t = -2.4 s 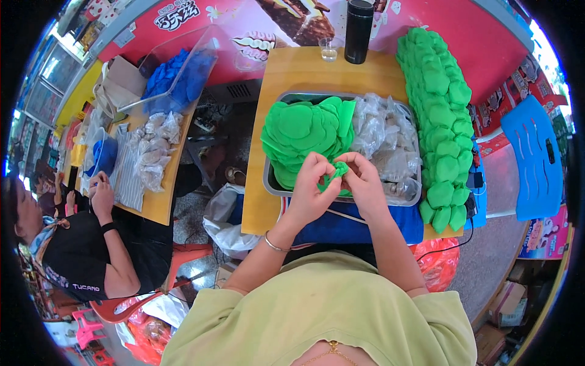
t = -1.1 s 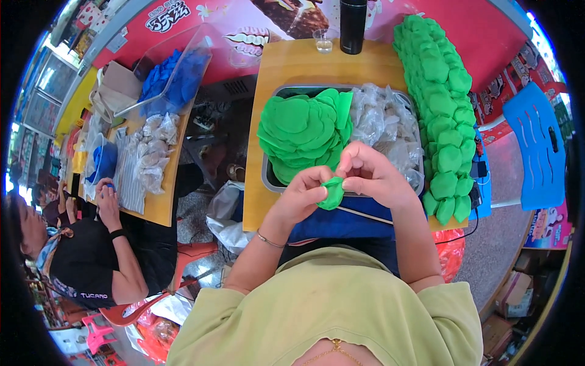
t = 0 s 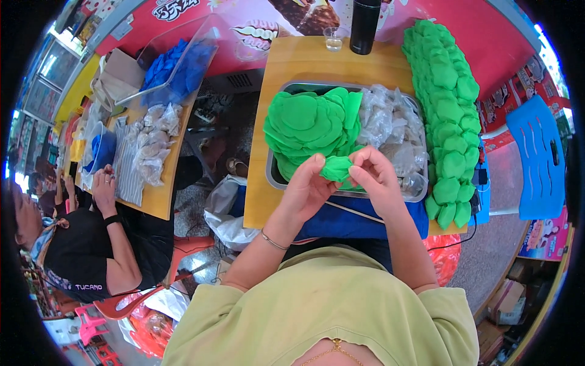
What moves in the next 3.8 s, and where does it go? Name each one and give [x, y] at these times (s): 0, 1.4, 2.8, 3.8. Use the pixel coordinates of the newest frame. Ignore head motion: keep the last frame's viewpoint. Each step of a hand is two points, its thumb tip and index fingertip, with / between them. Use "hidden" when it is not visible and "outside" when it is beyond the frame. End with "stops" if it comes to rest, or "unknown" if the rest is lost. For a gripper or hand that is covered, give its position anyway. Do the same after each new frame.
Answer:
left hand: [325, 158]/[331, 159] [332, 171]/[339, 166] [336, 176]/[338, 170] [327, 161]/[341, 151]

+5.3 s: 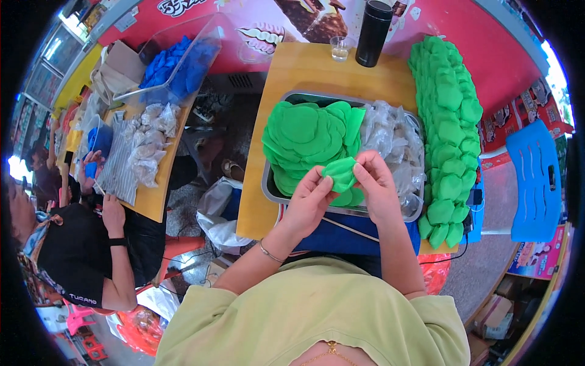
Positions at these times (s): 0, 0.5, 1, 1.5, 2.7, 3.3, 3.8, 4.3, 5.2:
green fabric pouch: [341, 174] [341, 165] [340, 170] [341, 181] [344, 194] [349, 197] [344, 207] [343, 211] [340, 202]
left hand: [329, 175]/[336, 168] [332, 170]/[340, 162] [335, 169]/[337, 166] [332, 170]/[333, 167] [331, 188]/[331, 180] [328, 187]/[331, 182] [334, 192]/[335, 187] [335, 196]/[331, 192] [325, 184]/[327, 196]
right hand: [357, 165]/[358, 164] [359, 155]/[360, 150] [355, 168]/[356, 165] [348, 190]/[351, 185] [389, 220]/[392, 196] [368, 189]/[368, 185] [362, 207]/[362, 204] [358, 227]/[353, 223] [355, 230]/[350, 222]

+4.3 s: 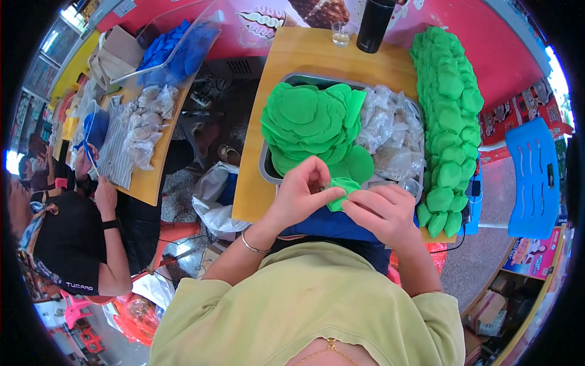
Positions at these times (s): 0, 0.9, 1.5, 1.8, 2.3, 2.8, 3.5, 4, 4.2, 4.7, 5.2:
green fabric pouch: [343, 192] [339, 183] [340, 192] [339, 182] [344, 178] [340, 184] [308, 160] [312, 160] [325, 173] [328, 174] [333, 186]
thin wooden stick: [353, 215] [353, 215] [353, 215] [353, 215] [353, 215] [353, 215] [346, 215] [366, 204] [363, 204] [358, 197] [361, 202]
left hand: [334, 177]/[330, 173] [324, 164]/[326, 177] [326, 177]/[332, 176] [317, 170]/[333, 171] [332, 174]/[327, 156] [339, 176]/[338, 170] [300, 157]/[303, 147] [296, 152]/[309, 144] [306, 162]/[320, 152] [313, 171]/[333, 164] [327, 189]/[330, 185]
right hand: [358, 210]/[353, 205] [354, 213]/[349, 204] [370, 181]/[360, 175] [366, 174]/[356, 169] [363, 177]/[359, 166] [365, 180]/[364, 167] [365, 225]/[362, 215] [378, 215]/[376, 204] [372, 211]/[369, 199] [364, 207]/[361, 197] [365, 206]/[363, 197]

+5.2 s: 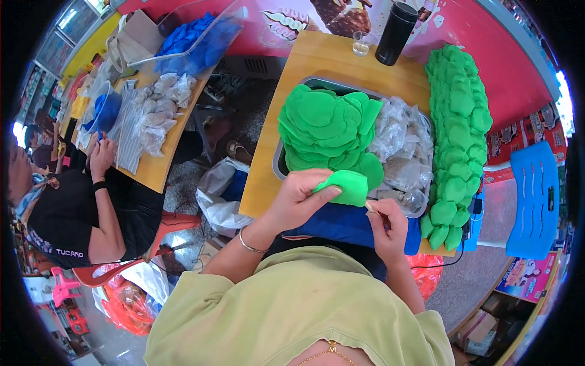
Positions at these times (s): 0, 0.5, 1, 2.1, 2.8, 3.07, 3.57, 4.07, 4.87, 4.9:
green fabric pouch: [346, 188] [344, 185] [339, 182] [332, 183] [342, 184] [348, 184] [344, 179] [334, 188] [333, 193] [333, 193]
thin wooden stick: [369, 207] [367, 206] [366, 204] [361, 205] [351, 214] [354, 214] [367, 205] [358, 208] hidden hidden
left hand: [340, 190]/[343, 186] [340, 189]/[343, 187] [326, 176]/[347, 171] [312, 162]/[335, 164] [319, 169]/[320, 168] [324, 174]/[324, 169] [324, 168]/[331, 163] [330, 180]/[332, 173] [332, 187]/[335, 183] [331, 187]/[334, 184]
right hand: [373, 211]/[372, 202] [370, 212]/[369, 203] [369, 212]/[367, 202] [366, 217]/[364, 207] [358, 220]/[349, 214] [359, 219]/[350, 213] [368, 213]/[364, 205] [360, 212]/[359, 206] stops

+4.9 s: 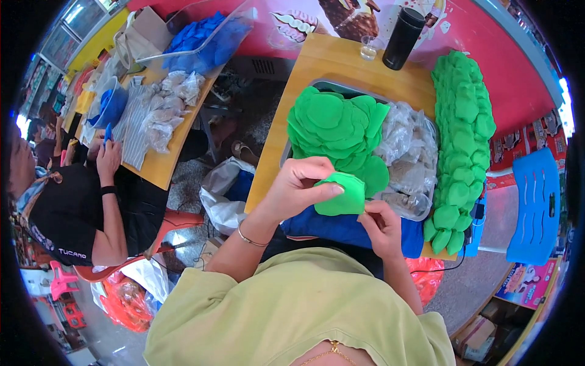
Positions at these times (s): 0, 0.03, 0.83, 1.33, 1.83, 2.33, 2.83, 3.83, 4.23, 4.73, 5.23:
green fabric pouch: [342, 194] [341, 194] [345, 188] [341, 189] [337, 187] [305, 157] [330, 178] [303, 194] [313, 222] [336, 233] [327, 221]
thin wooden stick: hidden hidden [366, 209] [367, 207] [362, 210] [351, 223] [348, 220] [353, 223] stops
clear plastic bag of beige filling: [411, 178] [411, 178] [411, 178] [411, 178] [411, 178] [411, 178] [411, 178] [407, 176] [419, 177] [387, 202] [363, 185]
left hand: [340, 188]/[344, 185] [340, 188]/[343, 185] [334, 175]/[344, 170] [330, 177]/[338, 166] [321, 172]/[331, 173] [293, 140]/[297, 137] [317, 161]/[322, 156] [305, 168]/[308, 181] [343, 200]/[347, 186] [373, 205]/[382, 192] [363, 188]/[369, 170]
right hand: [362, 217]/[364, 211] [363, 216]/[364, 210] [369, 221]/[365, 212] [370, 220]/[369, 211] [366, 225]/[365, 214] [365, 233]/[357, 216] [363, 232]/[356, 224] [416, 184]/[417, 172] [436, 163]/[436, 162] [417, 177]/[410, 177] [377, 200]/[369, 186]

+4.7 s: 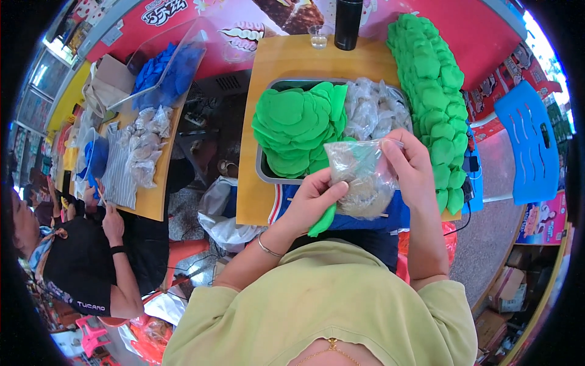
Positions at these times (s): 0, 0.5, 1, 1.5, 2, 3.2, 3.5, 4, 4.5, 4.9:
green fabric pouch: [322, 221] [310, 211] [312, 221] [322, 232] [313, 241] [328, 239] [321, 233] [322, 235] [319, 224] [318, 220]
clear plastic bag of beige filling: [363, 178] [338, 168] [361, 180] [368, 185] [365, 199] [378, 192] [370, 203] [355, 185] [338, 170] [332, 161]
left hand: [350, 185]/[357, 170] [335, 171]/[339, 152] [332, 180]/[340, 174] [352, 195]/[344, 193] [346, 208]/[342, 193] [363, 225]/[360, 192] [371, 222]/[371, 186] [353, 172]/[368, 175] [311, 159]/[337, 155] [297, 159]/[327, 147]
right hand: [386, 145]/[379, 147] [356, 179]/[346, 168] [363, 163]/[369, 129] [375, 161]/[371, 139] [370, 177]/[365, 163] [377, 184]/[363, 161] [367, 199]/[352, 178] [390, 158]/[371, 150] [378, 176]/[380, 168] [377, 162]/[378, 154]

